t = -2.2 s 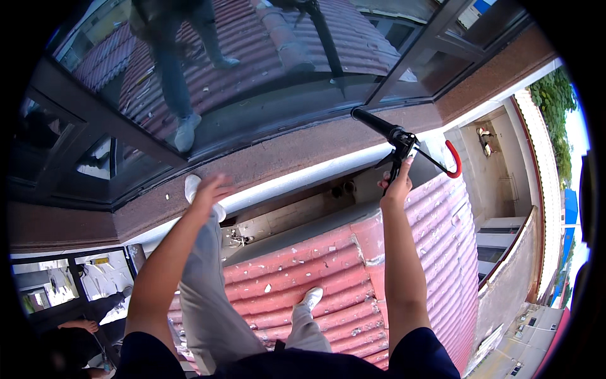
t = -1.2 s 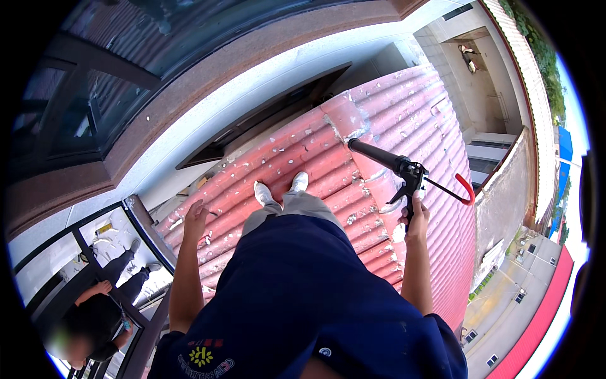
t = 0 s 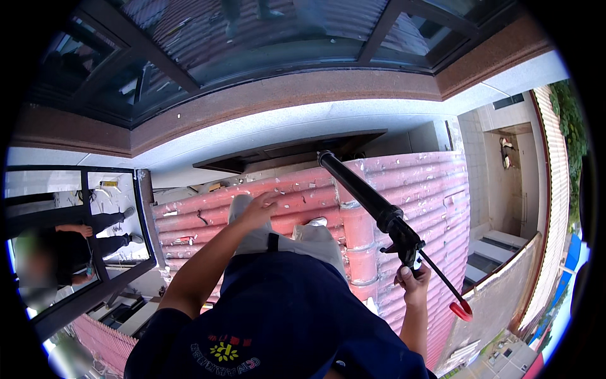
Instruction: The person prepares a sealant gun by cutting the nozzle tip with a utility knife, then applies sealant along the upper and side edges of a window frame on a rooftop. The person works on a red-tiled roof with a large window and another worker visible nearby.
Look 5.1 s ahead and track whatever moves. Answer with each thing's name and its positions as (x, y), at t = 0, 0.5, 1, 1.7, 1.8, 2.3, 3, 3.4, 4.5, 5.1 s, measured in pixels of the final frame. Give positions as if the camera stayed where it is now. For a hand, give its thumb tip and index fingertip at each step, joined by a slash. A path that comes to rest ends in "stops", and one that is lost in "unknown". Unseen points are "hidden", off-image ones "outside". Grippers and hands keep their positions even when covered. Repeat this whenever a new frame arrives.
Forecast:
black caulking gun with red hook: (388, 218) (400, 199) (365, 96) hidden hidden hidden hidden hidden hidden hidden
left hand: (278, 204)/(276, 194) (348, 115)/(325, 116) (314, 19)/outside unknown
right hand: (404, 267)/(402, 269) (414, 231)/(423, 208) (411, 126)/(416, 94) unknown

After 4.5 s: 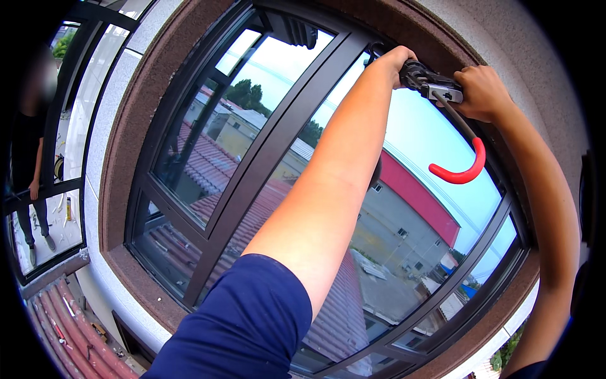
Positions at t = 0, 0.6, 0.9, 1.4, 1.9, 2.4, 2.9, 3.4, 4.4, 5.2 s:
black caulking gun with red hook: (414, 74) (427, 89) (447, 109) (471, 140) (477, 152) (495, 185) (506, 222) (512, 242) (520, 234) (541, 206)
left hand: (415, 58)/(416, 63) (434, 73)/(433, 80) (452, 92)/(451, 99) (476, 123)/(475, 131) (481, 135)/(478, 140) (498, 171)/(494, 173) (512, 209)/(503, 205) (518, 229)/(512, 226) (526, 224)/(523, 228) (372, 324)/(370, 321)
right hand: (449, 98)/(463, 88) (462, 120)/(482, 112) (479, 141)/(498, 134) (507, 176)/(517, 167) (508, 191)/(516, 174) (519, 224)/(525, 210) (522, 260)/(529, 247) (523, 277)/(530, 263) (524, 266)/(533, 246) (544, 218)/(539, 230)

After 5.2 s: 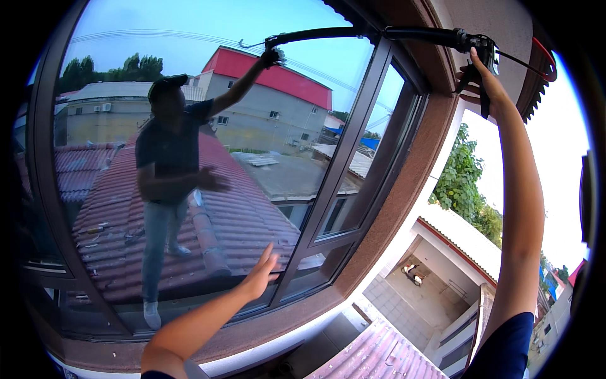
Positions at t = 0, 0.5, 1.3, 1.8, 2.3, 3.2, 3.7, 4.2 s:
black caulking gun with red hook: (458, 39) (433, 17) (420, 5) (423, 7) (423, 17) (421, 47) (426, 85) (419, 90)
left hand: (271, 254)/(269, 245) (222, 335)/(224, 340) (222, 326)/(227, 331) (222, 324)/(233, 332) (229, 319)/(236, 323) (383, 114)/(366, 118) (393, 71)/(386, 93) (416, 70)/(423, 80)
right hand: (470, 52)/(460, 69) (453, 29)/(462, 53) (432, 8)/(448, 39) (434, 9)/(451, 44) (437, 15)/(461, 53) (443, 56)/(466, 94) (439, 101)/(450, 147) (430, 110)/(426, 143)

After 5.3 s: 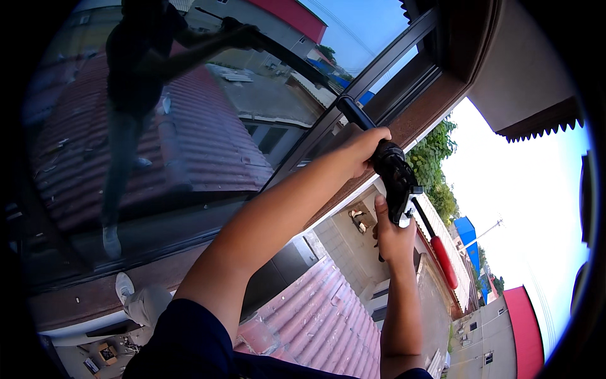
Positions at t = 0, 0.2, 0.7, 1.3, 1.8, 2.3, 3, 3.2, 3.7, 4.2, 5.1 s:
black caulking gun with red hook: (386, 155) (359, 179) (308, 221) (286, 237) (258, 261) (243, 281) (232, 291) (231, 292) (229, 293) (244, 284) (266, 268)
left hand: (390, 137)/(386, 141) (367, 160)/(354, 149) (325, 202)/(311, 177) (302, 221)/(288, 189) (272, 245)/(261, 216) (253, 267)/(243, 241) (240, 280)/(232, 258) (238, 282)/(230, 261) (235, 284)/(227, 264) (251, 274)/(234, 257) (264, 259)/(240, 253)
right hand: (377, 198)/(382, 212) (344, 223)/(357, 229) (292, 259)/(303, 262) (266, 270)/(285, 263) (246, 285)/(259, 283) (241, 299)/(245, 298) (231, 305)/(236, 306) (229, 306)/(234, 307) (227, 308)/(232, 308) (237, 299)/(239, 295) (266, 280)/(257, 287)

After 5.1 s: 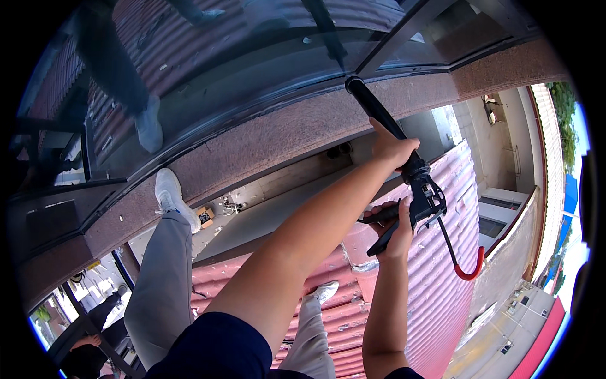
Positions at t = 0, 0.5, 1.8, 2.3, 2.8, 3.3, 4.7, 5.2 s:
black caulking gun with red hook: (414, 168) (402, 170) (343, 193) (422, 343) (425, 354) (421, 378) (458, 362) (481, 320)
left hand: (413, 146)/(365, 122) (402, 145)/(349, 127) (333, 164)/(282, 157) (363, 344)/(308, 300) (234, 378)/(212, 366) (235, 342)/(235, 337) (309, 329)/(306, 327) (302, 343)/(298, 338)
right hand: (409, 199)/(386, 206) (398, 206)/(379, 217) (351, 237)/(334, 248) outside/(420, 369) (430, 362)/(422, 368) outside (454, 373)/(451, 377) (476, 330)/(476, 331)

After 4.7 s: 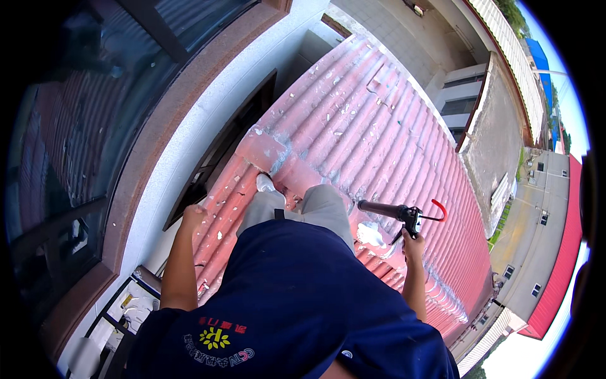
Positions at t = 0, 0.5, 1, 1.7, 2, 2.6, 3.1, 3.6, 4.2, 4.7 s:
black caulking gun with red hook: (401, 213) (411, 161) (362, 80) (284, 94) (256, 137) (275, 121) (311, 97) (326, 101) (374, 118) (389, 119)
left hand: (206, 213)/(206, 213) (215, 230)/(214, 230) (242, 354)/(237, 371) (261, 256)/(257, 254) (306, 245)/(304, 244) (312, 241)/(310, 248) (299, 254)/(302, 253) (255, 202)/(259, 201) (282, 135)/(290, 137) (306, 121)/(310, 120)
right hand: (403, 228)/(405, 235) (412, 174)/(415, 175) (359, 71)/(365, 75) (305, 94)/(307, 93) (288, 123)/(273, 117) (285, 116)/(288, 110) (324, 93)/(337, 98) (365, 113)/(372, 118) (402, 137)/(394, 125) (407, 134)/(399, 128)

